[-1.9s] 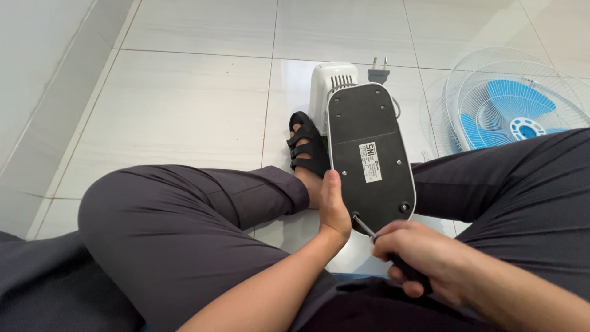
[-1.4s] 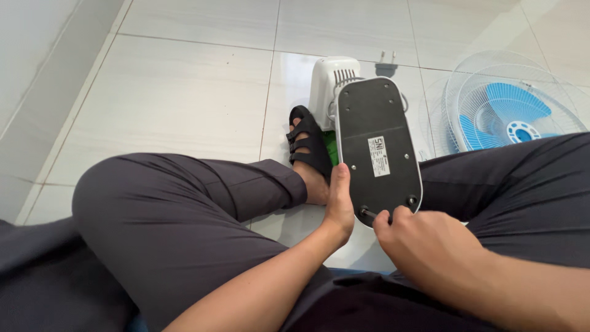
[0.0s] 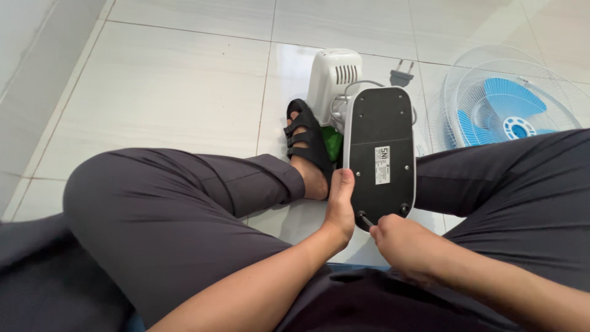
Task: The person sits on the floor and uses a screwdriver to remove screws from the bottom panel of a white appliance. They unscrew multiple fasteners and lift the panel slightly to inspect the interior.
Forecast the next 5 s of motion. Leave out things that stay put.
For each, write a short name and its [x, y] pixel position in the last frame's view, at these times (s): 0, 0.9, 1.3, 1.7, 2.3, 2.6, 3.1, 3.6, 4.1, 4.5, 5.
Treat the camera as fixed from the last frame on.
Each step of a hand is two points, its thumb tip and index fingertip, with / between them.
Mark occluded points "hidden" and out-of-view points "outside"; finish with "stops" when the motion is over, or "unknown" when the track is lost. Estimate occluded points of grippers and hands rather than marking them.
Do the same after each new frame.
white fan body with black base panel: [381, 158] [375, 155] [372, 155] [371, 154] [373, 154] [364, 143] [370, 149] [369, 149] [368, 145] stops
black-handled screwdriver: [378, 232] [384, 242] [381, 229] [382, 231] [385, 230] [387, 224] [380, 214] [380, 209] [383, 198] [384, 196] [389, 197]
left hand: [344, 171]/[357, 175] [336, 169]/[351, 173] [333, 169]/[346, 170] [332, 167]/[348, 174] [333, 168]/[348, 167] [328, 161]/[332, 151] [352, 218]/[356, 200] [362, 213]/[346, 206] [364, 210]/[341, 202] stops
right hand: [374, 233]/[382, 244] [381, 248]/[374, 233] [385, 232]/[391, 228] [387, 236]/[403, 236] [381, 236]/[400, 229] [381, 230]/[394, 213] [376, 223]/[388, 209] [373, 220]/[380, 202] [389, 208]/[398, 186] [384, 200]/[403, 194] [382, 205]/[411, 192]

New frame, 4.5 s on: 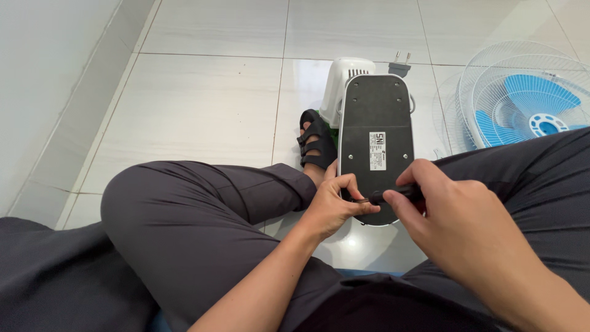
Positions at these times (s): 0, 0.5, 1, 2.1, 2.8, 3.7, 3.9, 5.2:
left hand: [376, 206]/[353, 201] [376, 208]/[352, 201] [372, 203]/[349, 200] [373, 204]/[352, 202] [376, 207]/[353, 202] [376, 204]/[353, 201] [376, 204]/[353, 200] [380, 209]/[365, 148]
right hand: [388, 198]/[408, 192] [387, 203]/[417, 190] [391, 200]/[413, 189] [398, 198]/[422, 192] [405, 188]/[414, 190] [403, 184]/[419, 192] [403, 194]/[408, 192] [382, 211]/[401, 200]

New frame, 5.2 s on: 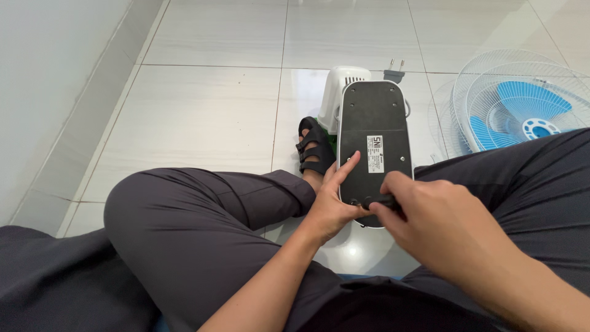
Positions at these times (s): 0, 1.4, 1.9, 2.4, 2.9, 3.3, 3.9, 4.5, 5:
left hand: [378, 211]/[362, 152] [346, 191]/[341, 141] stops
right hand: [379, 212]/[398, 201] [388, 200]/[407, 185] [386, 200]/[404, 180] [384, 198]/[409, 186] [383, 196]/[416, 193] [386, 202]/[400, 184] [377, 206]/[402, 191] [380, 195]/[414, 192] [399, 199]/[429, 200]

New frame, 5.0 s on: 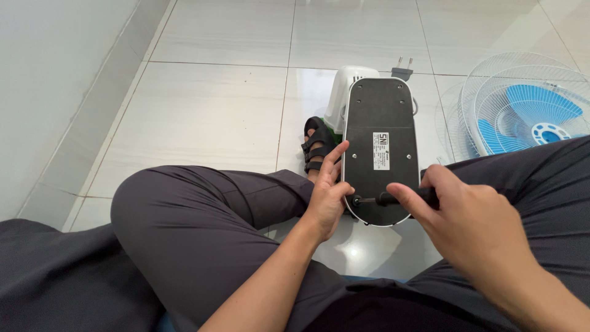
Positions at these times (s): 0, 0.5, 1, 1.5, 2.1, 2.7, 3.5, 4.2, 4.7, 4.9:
right hand: [403, 198]/[434, 199] [406, 193]/[435, 197] [405, 193]/[431, 193] [396, 186]/[415, 187] [401, 191]/[423, 180] [403, 191]/[429, 194] [392, 189]/[412, 176] [405, 188]/[430, 200] [402, 186]/[429, 197] [404, 185]/[417, 179]

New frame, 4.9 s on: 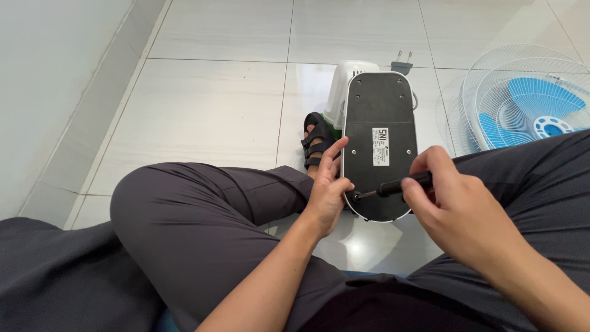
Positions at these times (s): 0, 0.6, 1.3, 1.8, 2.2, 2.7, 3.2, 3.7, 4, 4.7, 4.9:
right hand: [405, 180]/[418, 174] [408, 181]/[427, 185] [413, 182]/[430, 188] [410, 179]/[441, 204] [416, 174]/[426, 183] [417, 175]/[437, 187] [411, 174]/[430, 186] [409, 175]/[434, 184] [410, 178]/[427, 181] [407, 174]/[434, 184] [407, 175]/[419, 171]

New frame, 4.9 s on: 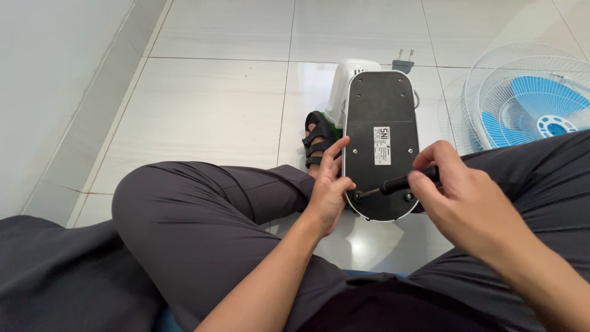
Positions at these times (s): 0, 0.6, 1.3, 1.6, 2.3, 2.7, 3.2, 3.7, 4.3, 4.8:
white fan body with black base panel: [382, 142] [382, 143] [382, 142] [382, 141] [382, 142] [382, 143] [382, 142] [378, 142] [365, 146] [368, 148]
black-handled screwdriver: [398, 184] [398, 187] [398, 184] [398, 182] [397, 186] [398, 183] [398, 184] [392, 186] [383, 194] [384, 194]
left hand: [352, 187]/[348, 138] [351, 188]/[348, 139] [352, 186]/[348, 139] [352, 186]/[348, 139] [352, 187]/[348, 138] [352, 187]/[348, 139] [352, 188]/[348, 140] [344, 161]/[345, 137] [328, 165]/[327, 144] [330, 163]/[329, 145]
right hand: [408, 175]/[420, 170] [402, 184]/[412, 171] [407, 177]/[428, 184] [406, 172]/[418, 165] [403, 177]/[429, 191] [409, 172]/[429, 177] [409, 178]/[425, 176] [394, 181]/[410, 173] [385, 198]/[409, 189] [387, 194]/[404, 184]

